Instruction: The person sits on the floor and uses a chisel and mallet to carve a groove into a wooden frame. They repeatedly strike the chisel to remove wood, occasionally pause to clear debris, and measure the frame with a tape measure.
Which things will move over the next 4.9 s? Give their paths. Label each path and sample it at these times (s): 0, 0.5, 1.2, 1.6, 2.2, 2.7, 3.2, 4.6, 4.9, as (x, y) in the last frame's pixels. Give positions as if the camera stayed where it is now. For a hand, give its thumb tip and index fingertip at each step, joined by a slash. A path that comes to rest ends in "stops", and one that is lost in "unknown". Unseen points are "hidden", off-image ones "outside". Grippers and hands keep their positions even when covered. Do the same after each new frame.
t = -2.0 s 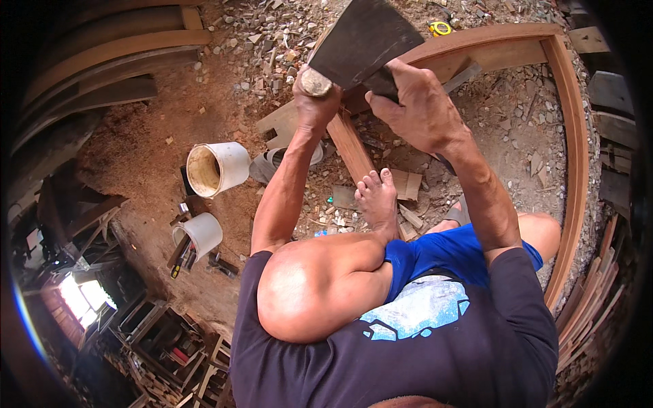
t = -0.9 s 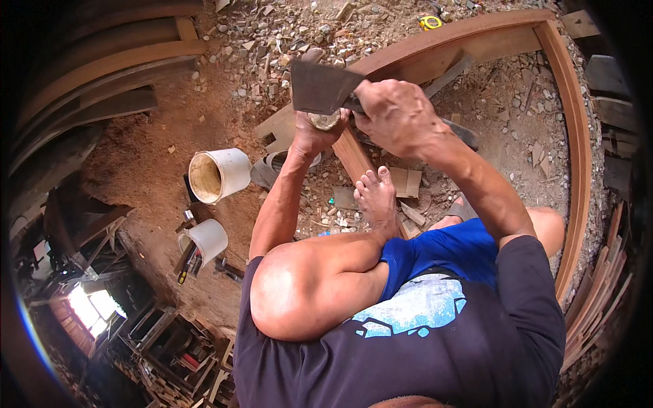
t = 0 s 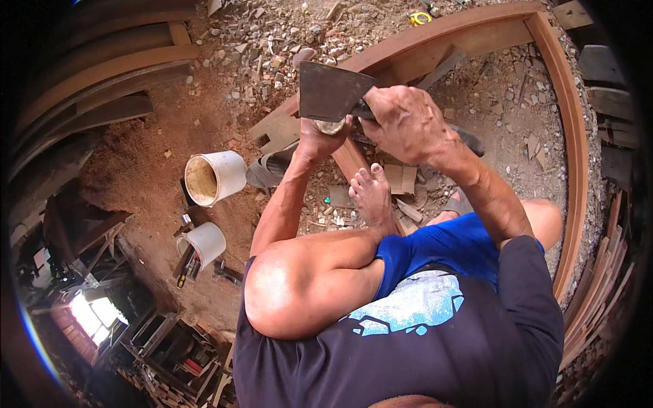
wooden-handled chisel: (329, 125) (312, 114) (321, 107) (331, 122) (312, 120) (300, 90) (311, 104) (287, 139) (282, 129)
hatchet used as a mallet: (357, 102) (356, 83) (372, 73) (359, 104) (354, 101) (371, 63) (396, 101) (410, 167) (411, 138)
left hand: (352, 121)/(345, 106) (336, 110)/(326, 92) (344, 105)/(333, 98) (352, 115)/(347, 100) (336, 108)/(326, 91) (325, 85)/(312, 80) (336, 98)/(322, 93) (307, 136)/(295, 126) (305, 127)/(294, 118)
right hand: (367, 121)/(369, 103) (359, 112)/(369, 94) (372, 102)/(385, 88) (367, 119)/(371, 102) (364, 114)/(364, 96) (367, 93)/(373, 72) (383, 115)/(392, 109) (401, 164)/(411, 156) (352, 142)/(348, 121)

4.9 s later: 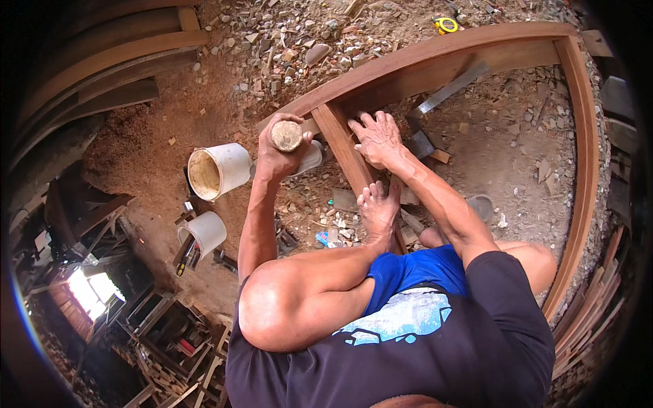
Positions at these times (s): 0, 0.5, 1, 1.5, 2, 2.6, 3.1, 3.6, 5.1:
wooden-handled chisel: (287, 136) (275, 110) (272, 120) (308, 101) (341, 94) (350, 94) (342, 111) (331, 109) (329, 96)
hatchet used as a mallet: (421, 149) (425, 180) (422, 160) (423, 178) (439, 128) (396, 97) (371, 117) (380, 121) (386, 92)
left hand: (311, 135)/(300, 124) (305, 101)/(292, 91) (308, 113)/(294, 101) (342, 102)/(328, 92) (367, 102)/(351, 85) (371, 101)/(360, 87) (366, 109)/(358, 93) (358, 110)/(346, 96) (359, 101)/(346, 95)
right hand: (359, 147)/(357, 125) (432, 183)/(445, 183) (351, 139)/(356, 129) (417, 182)/(434, 178) (420, 148)/(427, 138) (402, 121)/(410, 92) (389, 133)/(394, 105) (389, 147)/(397, 120) (388, 121)/(401, 94)

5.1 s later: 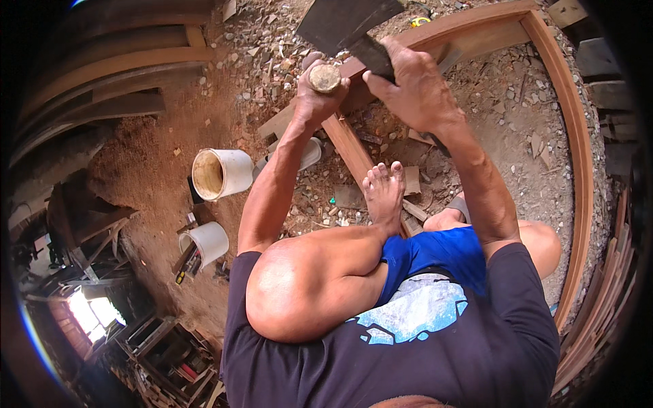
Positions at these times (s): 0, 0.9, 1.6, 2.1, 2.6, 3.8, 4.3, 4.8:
wooden-handled chisel: (324, 79) (348, 80) (338, 92) (324, 92) (342, 88) (325, 105) (341, 110) (334, 123)
hatchet used as a mallet: (367, 46) (373, 64) (365, 75) (374, 71) (382, 64) (372, 91) (372, 92) (367, 109)
left hand: (351, 82)/(339, 77) (370, 83)/(361, 70) (358, 90)/(347, 78) (346, 91)/(334, 85) (359, 92)/(349, 80) (350, 105)/(344, 94) (364, 106)/(356, 93) (355, 114)/(348, 99)
right hand: (373, 74)/(381, 55) (385, 84)/(394, 67) (384, 92)/(388, 69) (382, 99)/(390, 84) (390, 89)/(396, 69) (382, 123)/(387, 104) (393, 116)/(397, 98) (388, 129)/(393, 113)

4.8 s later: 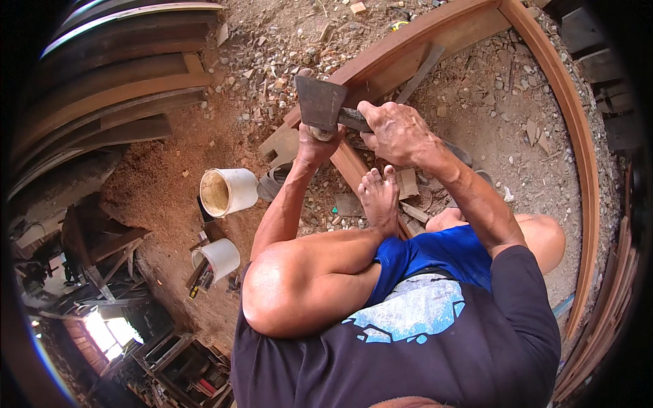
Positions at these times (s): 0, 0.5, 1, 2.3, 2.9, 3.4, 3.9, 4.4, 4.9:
wooden-handled chisel: (322, 133) (323, 128) (290, 115) (368, 108) (372, 109) (378, 119) (373, 113) (377, 122) (381, 126)
hatchet used as a mallet: (347, 115) (343, 106) (380, 110) (407, 166) stops
left hand: (341, 121)/(333, 108) (345, 120)/(336, 113) (311, 103)/(300, 102) (337, 165)/(327, 157) (311, 172)/(308, 169) (305, 174)/(303, 171) (305, 172)/(303, 168) (298, 172)/(296, 169) (296, 174)/(295, 171)
right hand: (369, 132)/(372, 116) (365, 124)/(368, 107) (379, 131)/(386, 120) (345, 116)/(346, 115) (348, 119)/(349, 121) (354, 128)/(356, 127) (350, 123)/(351, 125) (352, 128)/(354, 129) (356, 134)/(358, 134)

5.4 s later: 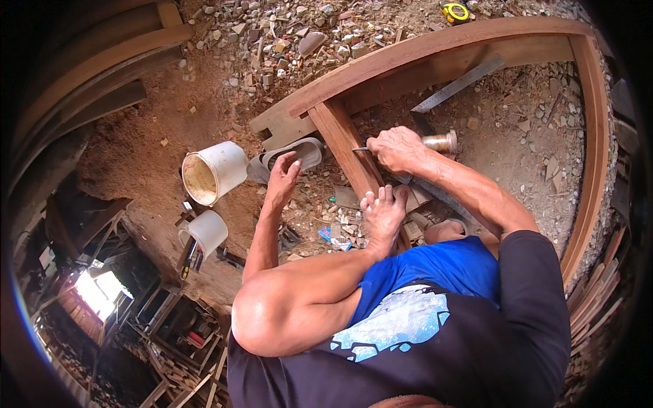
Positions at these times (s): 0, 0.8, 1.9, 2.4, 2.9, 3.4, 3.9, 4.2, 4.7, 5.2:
wooden-handled chisel: (411, 145) (402, 123) (404, 114) (405, 123) (415, 128) (433, 161) (378, 144) (298, 70) (319, 66) (348, 69)
hatchet used as a mallet: (431, 193) (431, 193) (431, 193) (431, 193) (431, 193) (431, 193) (431, 193) (421, 176) (437, 164) (394, 119)
left hand: (298, 162)/(294, 154) (293, 166)/(289, 158) (294, 163)/(291, 156) (301, 155)/(296, 143) (310, 141)/(274, 116) (328, 93)/(307, 83) (398, 170)/(397, 142) (338, 70)/(321, 61) (354, 72)/(335, 63) (372, 68)/(363, 55)
right hand: (380, 148)/(381, 147) (369, 128)/(370, 127) (372, 115)/(371, 112) (374, 133)/(376, 131) (381, 133)/(379, 129) (421, 125)/(417, 130) (398, 148)/(397, 138) (420, 187)/(433, 175) (419, 158)/(432, 142) (409, 97)/(423, 73)

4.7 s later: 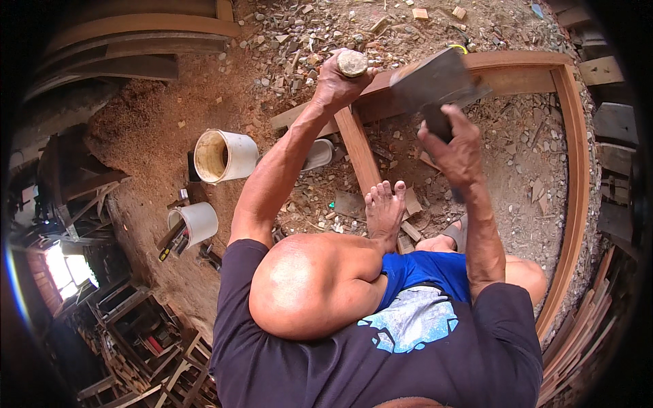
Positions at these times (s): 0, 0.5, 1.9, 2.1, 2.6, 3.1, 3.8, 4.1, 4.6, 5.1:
wooden-handled chisel: (352, 65) (373, 70) (345, 80) (353, 83) (335, 79) (345, 95) (367, 98) (363, 104) (342, 104) (329, 103)
hatchet used as a mallet: (439, 112) (412, 67) (430, 67) (422, 60) (427, 72) (396, 81) (413, 83) (411, 95) (415, 94) (413, 115)
left hand: (377, 74)/(364, 66) (391, 72)/(386, 62) (370, 84)/(356, 64) (375, 89)/(365, 69) (367, 82)/(352, 72) (370, 97)/(365, 85) (389, 104)/(383, 92) (387, 99)/(383, 89) (368, 105)/(361, 93) (353, 102)/(344, 95)
right hand: (424, 131)/(433, 122) (418, 82)/(428, 67) (408, 80)/(418, 63) (408, 87)/(415, 72) (404, 96)/(415, 79) (394, 100)/(402, 86) (407, 102)/(415, 85) (405, 107)/(414, 90) (403, 117)/(408, 93) (406, 134)/(416, 115)

